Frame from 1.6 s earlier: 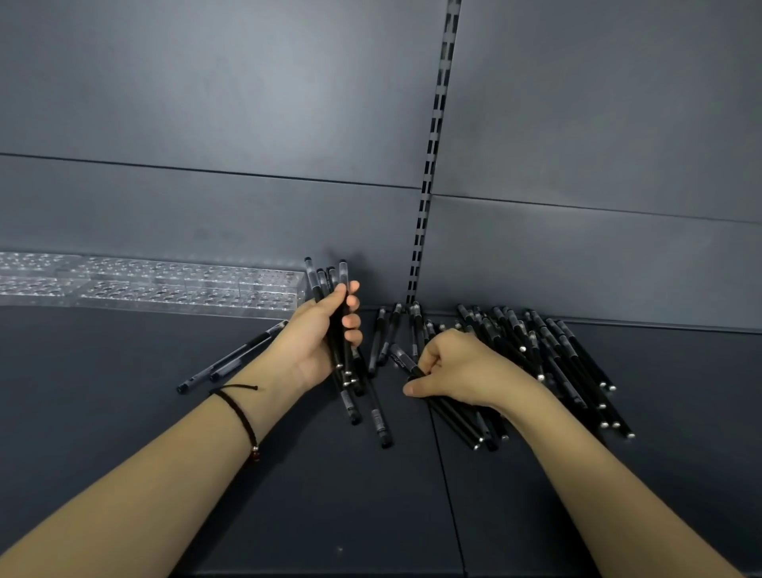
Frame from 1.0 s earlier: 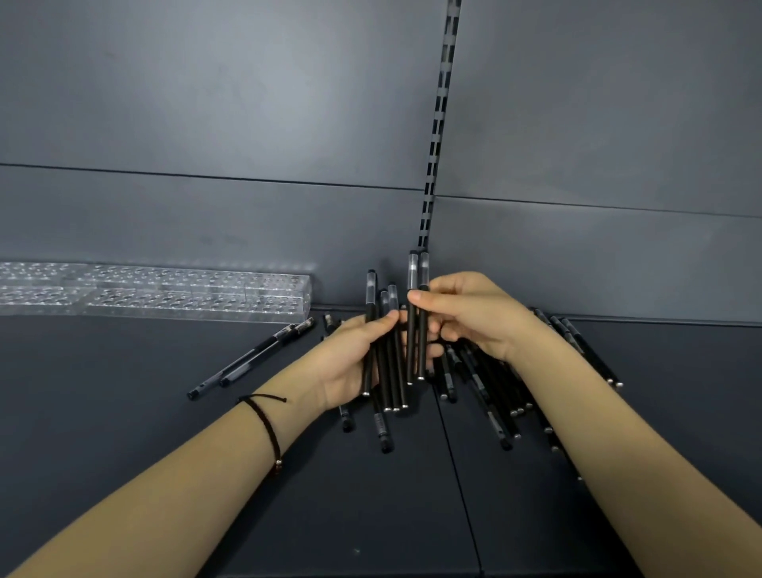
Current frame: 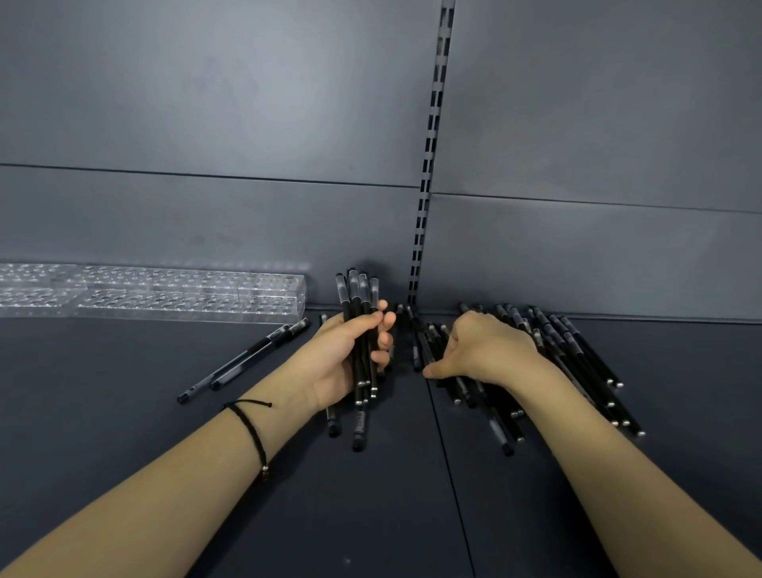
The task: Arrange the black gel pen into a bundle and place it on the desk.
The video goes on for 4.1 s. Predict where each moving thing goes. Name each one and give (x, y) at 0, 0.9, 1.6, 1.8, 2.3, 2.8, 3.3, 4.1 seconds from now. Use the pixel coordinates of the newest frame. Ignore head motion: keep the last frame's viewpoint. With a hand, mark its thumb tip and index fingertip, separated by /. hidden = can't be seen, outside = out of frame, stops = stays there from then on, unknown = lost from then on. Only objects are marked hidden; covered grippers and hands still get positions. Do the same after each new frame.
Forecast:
bundle of black gel pens: (361, 336) (350, 336) (350, 338) (357, 336) (410, 330) (409, 334) (398, 331) (417, 335)
left hand: (387, 313)/(394, 303) (377, 304)/(385, 304) (378, 290)/(375, 307) (384, 285)/(385, 304) (432, 278)/(430, 299) (434, 283)/(430, 302) (419, 280)/(415, 298) (437, 305)/(452, 305)
right hand: (418, 371)/(449, 361) (416, 307)/(413, 334) (480, 330)/(490, 338) (472, 339)/(480, 343) (482, 352)/(502, 359) (458, 372)/(492, 368) (457, 373)/(489, 375) (454, 333)/(451, 357)

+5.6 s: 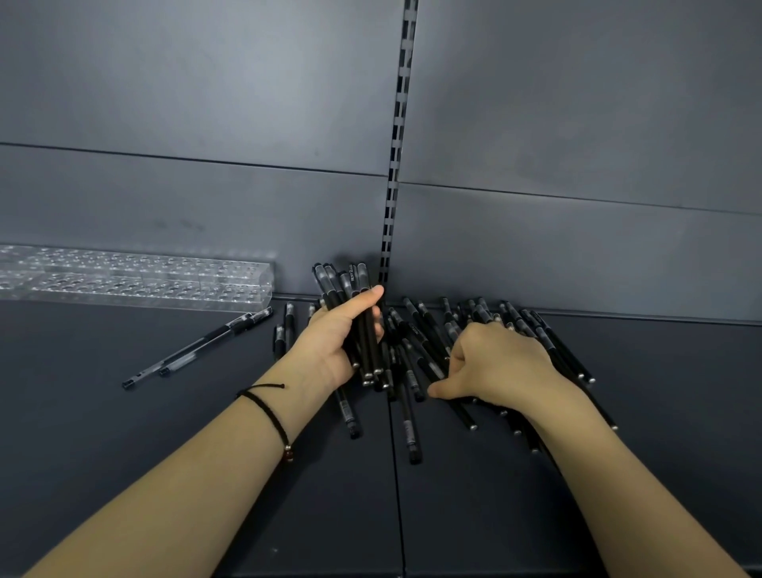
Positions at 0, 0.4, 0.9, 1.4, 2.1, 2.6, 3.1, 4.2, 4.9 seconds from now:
bundle of black gel pens: (357, 325) (364, 328) (381, 335) (364, 331) (360, 330) (369, 332) (378, 333) (412, 324) (409, 326)
black gel pen: hidden (451, 321) (403, 334) hidden hidden hidden hidden hidden hidden
black gel pen: hidden hidden hidden hidden hidden (427, 298) (398, 327) hidden hidden
left hand: (389, 292)/(378, 302) (387, 291)/(393, 300) (402, 292)/(406, 309) (389, 286)/(384, 297) (390, 283)/(382, 304) (389, 291)/(396, 297) (407, 290)/(406, 302) (439, 284)/(427, 283) (434, 286)/(420, 289)
right hand: (427, 386)/(456, 384) (443, 319)/(456, 338) (400, 327)/(401, 346) (426, 347)/(438, 351) (420, 363)/(442, 366) (426, 302)/(422, 314) (396, 319)/(393, 348) (454, 365)/(495, 360) (467, 359)/(489, 353)

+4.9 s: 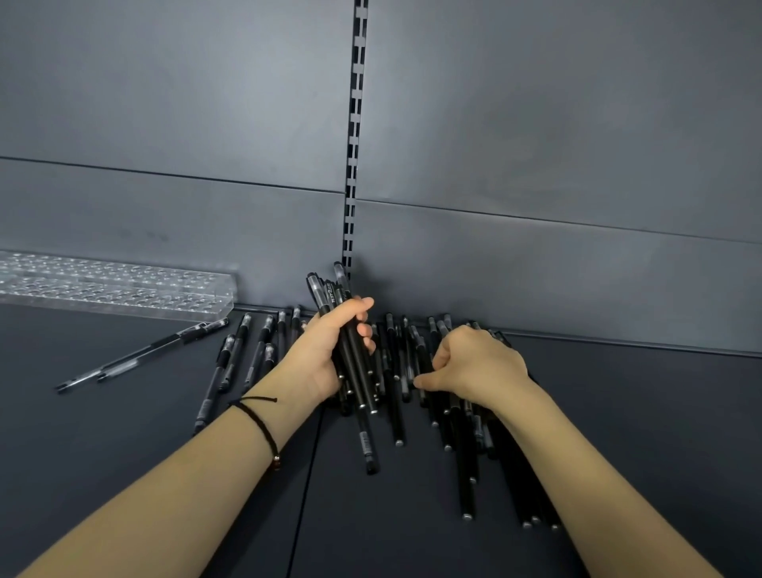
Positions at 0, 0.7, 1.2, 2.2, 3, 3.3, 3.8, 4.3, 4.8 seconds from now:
bundle of black gel pens: (349, 341) (341, 337) (339, 336) (368, 339) (425, 364) (429, 393) (426, 380) (428, 383) (86, 390)
pair of black gel pens: hidden hidden (421, 363) (403, 331) hidden hidden hidden hidden hidden
left hand: (377, 301)/(362, 304) (368, 294)/(367, 302) (362, 296)/(364, 304) (381, 300)/(391, 310) (464, 360)/(461, 354) (464, 389)/(470, 362) (453, 381)/(455, 367) (469, 392)/(475, 361) (174, 390)/(181, 375)
right hand: (411, 377)/(437, 371) (403, 380)/(421, 387) (416, 369)/(427, 378) (397, 329)/(393, 343) (392, 231)/(366, 234) (376, 292)/(369, 303) (388, 302)/(356, 304) (395, 285)/(413, 302) (139, 256)/(129, 273)

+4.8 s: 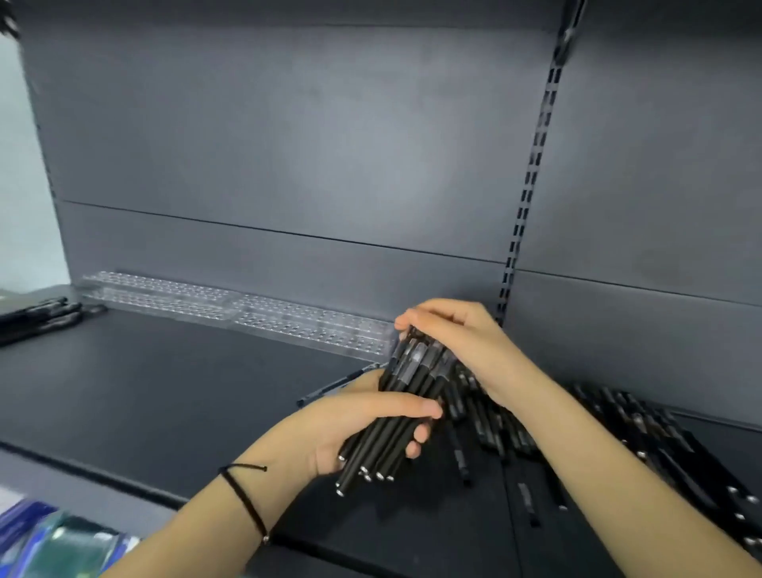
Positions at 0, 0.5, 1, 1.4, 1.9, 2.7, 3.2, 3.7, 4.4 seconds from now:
bundle of black gel pens: (396, 408) (23, 380) (31, 341) (41, 339) (4, 330) (1, 333) (3, 333) hidden hidden
left hand: (445, 418)/(441, 406) (78, 387)/(89, 375) (71, 345)/(85, 310) (78, 335)/(84, 308) outside/(20, 317) outside/(35, 328) (75, 379)/(126, 365) (327, 436)/(350, 413) (516, 402)/(512, 388)
right hand: (403, 313)/(394, 325) (79, 306)/(67, 300) (73, 294)/(66, 289) (92, 301)/(86, 306) (80, 331)/(118, 312) (60, 329)/(99, 309) (126, 379)/(173, 362) (367, 461)/(404, 432) (549, 465)/(560, 459)

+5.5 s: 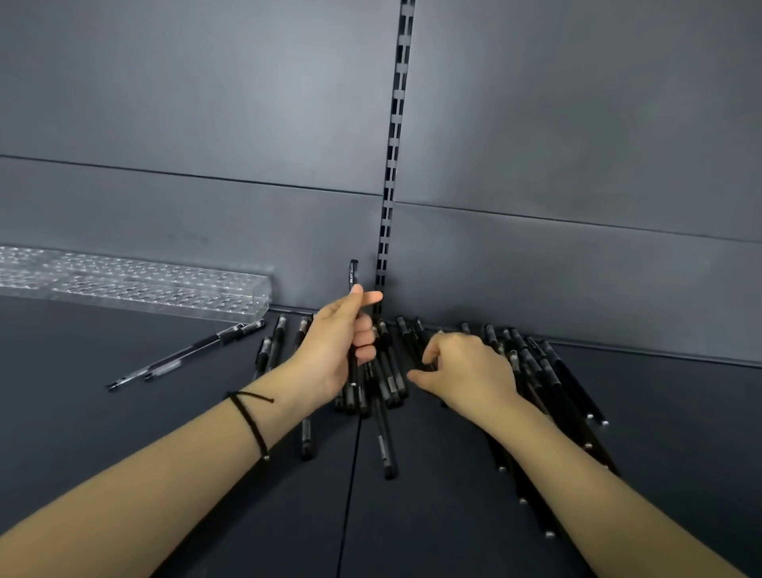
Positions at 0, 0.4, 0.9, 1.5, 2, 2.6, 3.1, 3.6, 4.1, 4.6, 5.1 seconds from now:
bundle of black gel pens: (354, 328) (341, 335) (391, 326) (418, 337) (413, 347) (413, 349) (412, 348) (423, 348) (392, 328) (402, 347) (399, 337)
pair of black gel pens: hidden hidden hidden hidden hidden hidden (477, 364) (447, 339) hidden hidden hidden
left hand: (360, 286)/(381, 296) (343, 295)/(368, 294) (387, 292)/(412, 289) (418, 298)/(435, 313) (417, 310)/(433, 323) (419, 311)/(435, 326) (421, 310)/(434, 324) (421, 304)/(444, 314) (402, 291)/(407, 301) (414, 304)/(428, 317) (413, 299)/(425, 302)
right hand: (407, 365)/(422, 362) (435, 362)/(440, 373) (405, 362)/(412, 377) (508, 328)/(521, 352) (467, 370)/(493, 359) (486, 372)/(504, 379) (470, 366)/(483, 377) (441, 357)/(451, 375) (467, 375)/(474, 379) (474, 335)/(473, 341) (433, 349)/(435, 368)

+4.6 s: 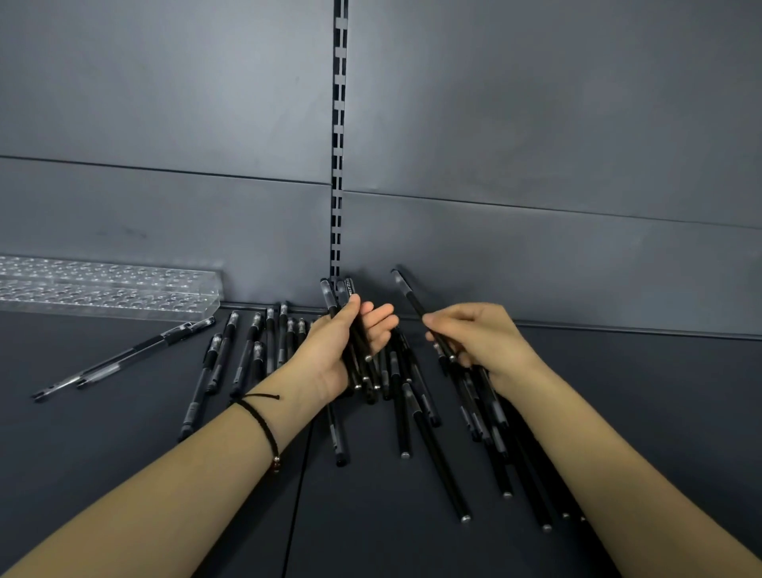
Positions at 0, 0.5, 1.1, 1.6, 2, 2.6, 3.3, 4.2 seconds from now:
bundle of black gel pens: (354, 336) (350, 326) (323, 323) (331, 326) (335, 328) (346, 330) (379, 331) (376, 342)
pair of black gel pens: hidden hidden hidden hidden (418, 362) (414, 318) (402, 310) hidden
black gel pen: (436, 452) (436, 452) (436, 452) (436, 452) (436, 452) (436, 452) (436, 452) (453, 344)
left hand: (364, 293)/(379, 304) (363, 288)/(375, 290) (330, 283)/(341, 286) (339, 285)/(348, 290) (344, 288)/(353, 290) (366, 294)/(376, 296) (406, 314)/(409, 316) (408, 315)/(412, 324)
right hand: (423, 320)/(422, 326) (383, 335)/(386, 354) (389, 357)/(401, 350) (395, 354)/(424, 338) (398, 363)/(413, 351) (398, 304)/(411, 308) (404, 308)/(419, 323) (436, 298)/(433, 300)

